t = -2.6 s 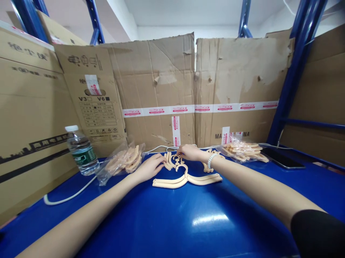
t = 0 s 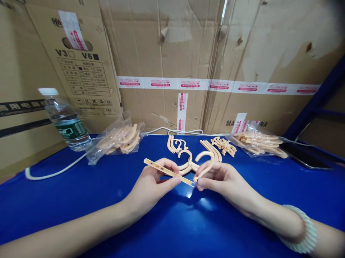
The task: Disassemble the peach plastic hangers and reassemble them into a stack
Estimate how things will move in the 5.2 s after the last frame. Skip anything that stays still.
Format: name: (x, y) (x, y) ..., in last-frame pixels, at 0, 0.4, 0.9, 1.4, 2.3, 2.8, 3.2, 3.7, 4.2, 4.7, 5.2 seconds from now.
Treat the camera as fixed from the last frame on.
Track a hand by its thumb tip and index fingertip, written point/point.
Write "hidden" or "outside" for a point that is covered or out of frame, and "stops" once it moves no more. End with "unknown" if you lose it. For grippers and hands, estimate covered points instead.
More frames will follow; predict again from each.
peach hanger hook: (208, 161) (208, 160) (204, 162) (205, 163) (202, 167) (182, 162) (182, 161) (182, 162) (182, 165) (177, 174) (178, 176)
peach curved hanger arm: (169, 173) (169, 174) (169, 178) (172, 185) (169, 172) (166, 169) (166, 168) (166, 169) stops
peach curved hanger arm: (209, 149) (209, 149) (209, 149) (209, 149) (209, 149) (209, 149) (210, 149) (204, 146) (194, 157) (201, 158) (205, 164)
left hand: (183, 177)/(178, 174) (183, 178)/(176, 178) (184, 182)/(178, 183) (186, 188)/(182, 191) (188, 186)/(179, 171) (188, 185)/(176, 174) (189, 183)/(176, 175) (190, 186)/(178, 177) (190, 187)/(178, 177) (189, 189)/(178, 176) (190, 192)/(181, 180)
right hand: (197, 181)/(197, 175) (198, 178)/(197, 178) (197, 182)/(197, 180) (197, 182)/(200, 182) (192, 186)/(192, 183) (214, 155)/(211, 155) (211, 157)/(210, 160) (224, 145)/(216, 146) (203, 169)/(208, 162) (199, 181)/(195, 168) (195, 186)/(194, 174)

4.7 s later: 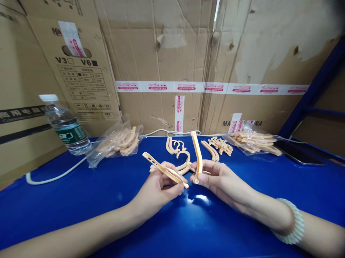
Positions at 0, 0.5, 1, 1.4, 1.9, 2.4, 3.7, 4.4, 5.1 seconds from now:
peach hanger hook: (175, 173) (176, 175) (179, 170) (181, 164) (181, 154) (191, 145) (187, 156) stops
peach curved hanger arm: (164, 171) (165, 171) (166, 169) (166, 170) (162, 164) (166, 161) (173, 169) stops
peach curved hanger arm: (198, 158) (202, 164) (204, 165) (205, 166) (211, 167) (208, 167) (206, 167) stops
left hand: (187, 187)/(176, 176) (188, 190)/(179, 179) (188, 191)/(179, 178) (187, 189)/(176, 178) (183, 177)/(173, 170) (164, 154)/(158, 153) (164, 178)/(171, 178) (161, 176)/(163, 179) (162, 174)/(162, 178)
right hand: (196, 179)/(192, 167) (193, 184)/(192, 173) (193, 186)/(194, 178) (191, 190)/(193, 180) (203, 179)/(204, 173) (216, 168)/(217, 167) (217, 179)/(224, 176) (217, 177)/(220, 174) (218, 172)/(218, 168)

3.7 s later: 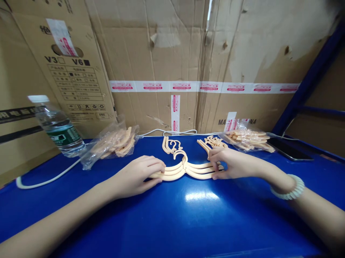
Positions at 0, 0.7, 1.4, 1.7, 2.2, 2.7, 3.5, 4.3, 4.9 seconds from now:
left hand: (159, 178)/(166, 178) (156, 176)/(158, 179) (158, 174)/(158, 178) (157, 171)/(159, 174) (156, 171)/(160, 174) (145, 163)/(158, 168) (146, 164)/(158, 169) (145, 163)/(157, 169) (140, 166)/(157, 169)
right hand: (212, 178)/(218, 174) (212, 175)/(215, 172) (213, 170)/(214, 167) (214, 169)/(213, 165) (212, 168)/(212, 163) (212, 152)/(213, 153) (217, 180)/(208, 160) (213, 174)/(209, 159) (212, 154)/(212, 152)

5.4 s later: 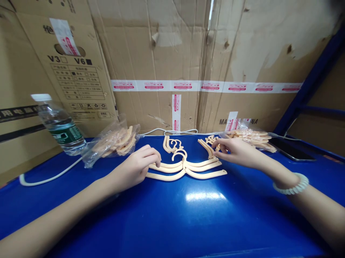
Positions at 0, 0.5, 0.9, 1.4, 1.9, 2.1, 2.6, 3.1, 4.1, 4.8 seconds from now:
peach hanger hook: (174, 144) (174, 144) (174, 144) (174, 144) (174, 144) (174, 144) (174, 144) (174, 144) (175, 143) (192, 122)
left hand: (141, 165)/(157, 169) (141, 164)/(156, 169) (146, 163)/(156, 169) (143, 163)/(156, 169) (143, 163)/(155, 169) (144, 163)/(155, 170) (143, 162)/(155, 170) (142, 156)/(152, 164) (164, 150)/(166, 147) (161, 149)/(163, 153)
right hand: (214, 152)/(214, 151) (214, 152)/(214, 150) (214, 152)/(214, 151) (214, 150)/(213, 148) (214, 150)/(213, 148) (215, 151)/(214, 149) (215, 151)/(215, 150) (209, 150)/(208, 150) (172, 144)/(172, 141) (192, 121)/(192, 126)

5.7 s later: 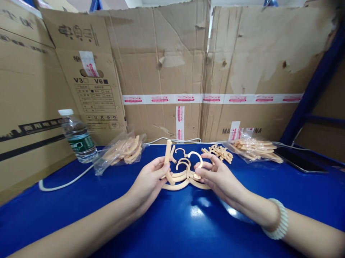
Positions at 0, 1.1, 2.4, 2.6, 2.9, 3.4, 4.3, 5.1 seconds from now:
peach hanger hook: (197, 161) (196, 161) (198, 166) (199, 165) (199, 166) (198, 167) (184, 167) (181, 167)
peach curved hanger arm: (168, 162) (166, 175) (169, 180) (170, 180) (170, 180) (168, 178) (169, 177) (167, 176)
left hand: (175, 165)/(173, 159) (179, 177)/(169, 173) (179, 180)/(178, 181) (181, 181)/(178, 181) (182, 182)/(179, 180) (180, 180)/(175, 177) (191, 188)/(177, 177) (190, 186)/(177, 176)
right hand: (195, 169)/(200, 157) (191, 181)/(191, 171) (189, 182)/(196, 178) (190, 182)/(197, 178) (189, 184)/(198, 179) (188, 183)/(196, 179) (203, 154)/(201, 155) (213, 163)/(210, 170)

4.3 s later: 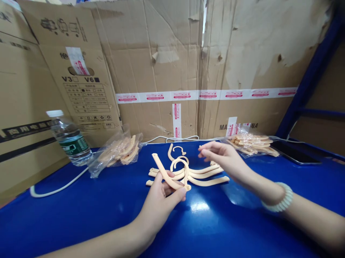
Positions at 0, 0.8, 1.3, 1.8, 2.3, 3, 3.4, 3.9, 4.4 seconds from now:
peach hanger hook: (182, 166) (178, 166) (178, 167) (177, 165) (174, 167) (174, 174) (175, 174) (182, 171) (184, 163)
peach curved hanger arm: (167, 177) (164, 176) (164, 176) (162, 174) (160, 173) (164, 173) stops
peach curved hanger arm: hidden (205, 151) (205, 152) (189, 150) (194, 152) (197, 167) (197, 167) (194, 165) (200, 166)
left hand: (189, 187)/(175, 177) (188, 185)/(174, 175) (187, 185)/(174, 175) (185, 185)/(172, 175) (183, 183)/(170, 173) (187, 189)/(175, 179) (189, 189)/(175, 180) (192, 190)/(179, 179) (190, 186)/(178, 178)
right hand: (201, 152)/(199, 153) (211, 161)/(209, 167) (210, 161)/(208, 167) (208, 144)/(205, 142) (198, 169)/(197, 148) (189, 187)/(184, 163) (189, 186)/(185, 165) (189, 187)/(189, 175) (188, 186)/(192, 177)

